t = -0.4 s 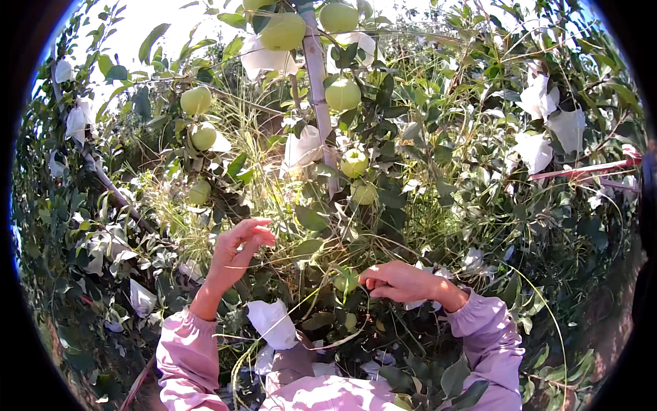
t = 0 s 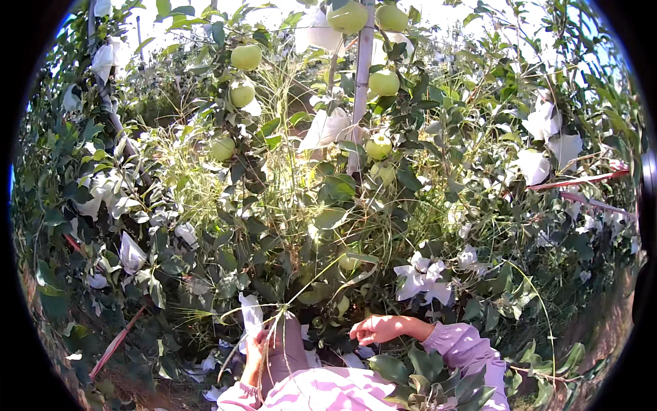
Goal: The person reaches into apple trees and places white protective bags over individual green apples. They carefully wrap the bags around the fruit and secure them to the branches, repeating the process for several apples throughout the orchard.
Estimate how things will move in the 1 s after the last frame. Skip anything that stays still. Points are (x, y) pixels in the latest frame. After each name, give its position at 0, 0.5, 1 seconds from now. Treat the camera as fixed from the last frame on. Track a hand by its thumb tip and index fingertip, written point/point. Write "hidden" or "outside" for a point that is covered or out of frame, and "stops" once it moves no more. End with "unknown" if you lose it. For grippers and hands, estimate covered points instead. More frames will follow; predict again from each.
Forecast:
left hand: (268, 335)/(273, 332) (280, 355)/(285, 350) (302, 377)/(307, 374)
right hand: (360, 344)/(354, 338) (381, 378)/(375, 373) (400, 386)/(395, 382)

